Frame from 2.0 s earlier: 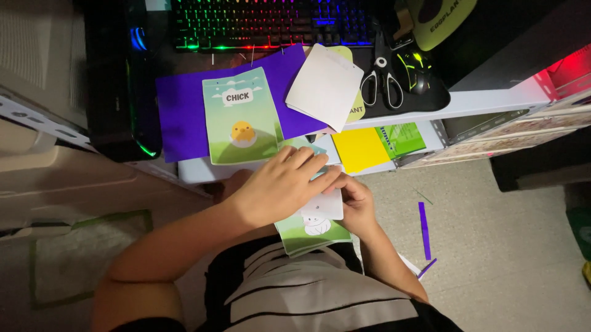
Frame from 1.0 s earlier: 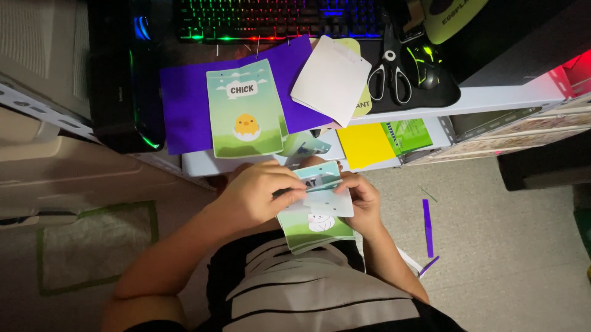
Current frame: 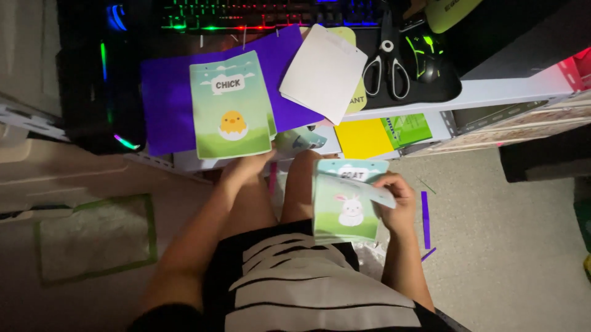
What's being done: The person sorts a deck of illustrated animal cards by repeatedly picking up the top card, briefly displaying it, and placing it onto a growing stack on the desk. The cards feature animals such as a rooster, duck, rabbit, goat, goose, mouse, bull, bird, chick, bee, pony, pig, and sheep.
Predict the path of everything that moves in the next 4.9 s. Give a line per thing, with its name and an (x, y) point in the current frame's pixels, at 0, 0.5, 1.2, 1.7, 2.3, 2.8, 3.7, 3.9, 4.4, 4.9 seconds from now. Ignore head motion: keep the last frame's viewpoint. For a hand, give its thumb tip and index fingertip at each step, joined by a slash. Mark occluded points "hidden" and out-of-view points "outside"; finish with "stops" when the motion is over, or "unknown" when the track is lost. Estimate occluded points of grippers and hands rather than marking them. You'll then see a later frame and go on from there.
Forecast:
stack of animal cards with rabbit card in front: (348, 201) (353, 187) (345, 191) (342, 191) (359, 187) (371, 191) (331, 193) (326, 192) (317, 200) (312, 202)
bird card: (300, 139) (300, 139) (300, 139) (300, 139) (300, 139) (302, 135) (226, 208) (213, 203) (272, 155) (281, 178)
left hand: (277, 144)/(272, 138) (308, 135)/(313, 132) (310, 171)/(313, 157) (312, 181)/(312, 177) (285, 143)/(279, 137) (288, 131)/(282, 128) (220, 211)/(217, 190) (193, 210)/(209, 198) (244, 133)/(264, 140) (295, 162)/(301, 169)
right hand: (370, 190)/(376, 186) (377, 175)/(379, 175) (362, 181)/(370, 180) (355, 178)/(374, 166) (379, 179)/(387, 176) (392, 181)/(397, 180) (353, 181)/(357, 177) (348, 178)/(352, 174) (334, 187)/(338, 181) (330, 188)/(333, 183)

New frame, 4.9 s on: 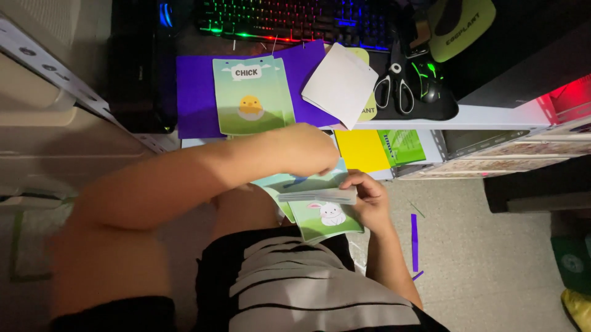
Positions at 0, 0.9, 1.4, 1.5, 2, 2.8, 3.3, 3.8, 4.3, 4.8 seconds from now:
stack of animal cards with rabbit card in front: (323, 205) (315, 203) (315, 202) (315, 200) (312, 208) (313, 201) (315, 199) (311, 202) (313, 205) (316, 200)
bird card: (297, 179) (318, 168) (319, 159) (322, 156) (322, 163) (327, 166) (334, 164) hidden hidden hidden
left hand: (312, 165)/(317, 172) (282, 165)/(285, 142) (284, 176)/(279, 164) (283, 176)/(281, 166) (286, 192)/(283, 193) (288, 192)/(294, 191) (301, 209)/(294, 189) (296, 192)/(293, 183) (284, 190)/(288, 180) (236, 115)/(210, 87)
right hand: (340, 194)/(344, 188) (334, 187)/(342, 187) (334, 187)/(338, 181) (335, 184)/(340, 176) (334, 195)/(331, 188) (335, 193)/(339, 180) (342, 193)/(348, 183) (339, 199)/(351, 195) (328, 200)/(338, 194) (332, 196)/(341, 193)

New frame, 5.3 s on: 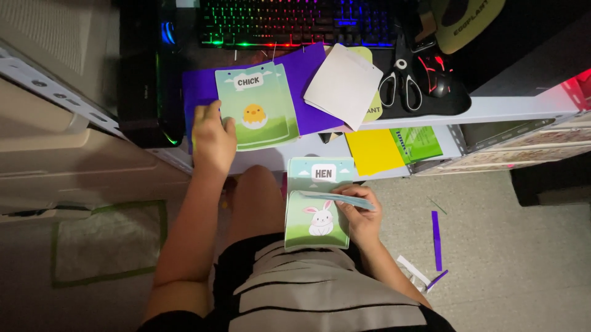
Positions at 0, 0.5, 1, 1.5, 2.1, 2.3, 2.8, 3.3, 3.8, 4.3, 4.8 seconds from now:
stack of animal cards with rabbit card in front: (319, 205) (324, 205) (324, 206) (314, 210) (307, 215) (310, 218) (321, 213) (319, 210) (321, 213) (321, 212) (315, 210)
chick card: (252, 104) (252, 105) (250, 104) (261, 128) (277, 143) (299, 161) (305, 188) (303, 197) (306, 201) (305, 197) (295, 192)
bee card: hidden hidden hidden (250, 107) (250, 107) (250, 107) (250, 107) (250, 107) (257, 107) (257, 106) (269, 129)
left hand: (229, 121)/(217, 104) (285, 142)/(281, 118) (265, 119)/(267, 116) (243, 149)/(215, 130) (241, 183)/(244, 184) (253, 199)/(259, 200) (259, 215)/(266, 215) (256, 150)/(249, 134) (295, 150)/(297, 133) (270, 122)/(269, 99) (270, 180)/(280, 175)
right hand: (335, 199)/(343, 194) (340, 199)/(349, 194) (340, 196)/(349, 192) (324, 189)/(336, 196) (326, 203)/(329, 199) (337, 205)/(336, 200) (340, 195)/(348, 194) (333, 203)/(343, 200) (336, 211)/(345, 204) (338, 204)/(344, 198) (333, 205)/(340, 199)

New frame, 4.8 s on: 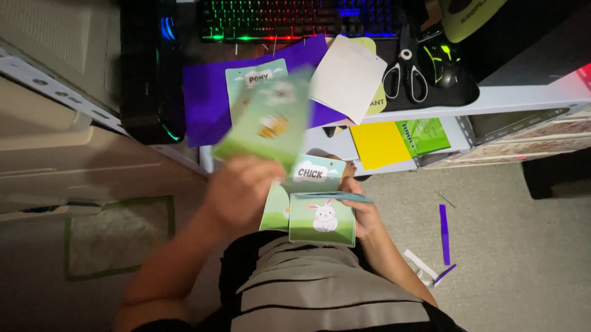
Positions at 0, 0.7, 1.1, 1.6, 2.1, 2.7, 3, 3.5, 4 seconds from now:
stack of animal cards with rabbit card in front: (321, 206) (327, 210) (325, 204) (324, 199) (336, 204) (342, 208) (344, 208) (339, 205) (329, 199)
bee card: (271, 123) (304, 179) (298, 185) (291, 178) (322, 177) (347, 177) (354, 175) hidden hidden
pony card: (254, 85) (254, 85) (254, 85) (254, 85) (258, 104) (261, 100) (228, 81) (254, 105) (245, 107)
left hand: (276, 176)/(285, 171) (294, 234)/(294, 233) (293, 250)/(294, 236) (307, 205)/(296, 203) (294, 145)/(301, 118) (284, 127)/(294, 116) (207, 88)/(206, 73) (272, 144)/(279, 140) (284, 137)/(279, 124)
right hand: (339, 201)/(346, 195) (349, 195)/(355, 192) (346, 185)/(336, 192) (342, 182)/(338, 171) (353, 186)/(355, 175) (361, 192)/(364, 181) (363, 193)/(366, 176) (355, 190)/(360, 180) (346, 181)/(344, 167)

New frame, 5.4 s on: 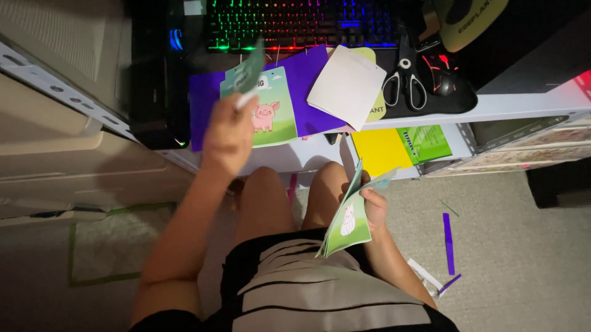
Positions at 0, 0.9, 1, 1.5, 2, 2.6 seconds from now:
stack of animal cards with rabbit card in front: (349, 212) (344, 201) (347, 203) (339, 210) stops
pony card: (247, 77) (314, 192) (323, 197) hidden hidden hidden
pig card: (265, 110) (265, 110) (265, 110) (262, 105) (261, 106) (257, 100)
left hand: (245, 112)/(252, 98) (314, 240)/(313, 240) (319, 256)/(329, 260) (293, 155)/(301, 127) (290, 147)/(297, 132) (266, 117)/(273, 104)
right hand: (362, 191)/(370, 184) (357, 181)/(348, 173) (357, 181)/(353, 173) (360, 187)/(357, 174) (355, 190)/(355, 186) (351, 196)/(355, 200)

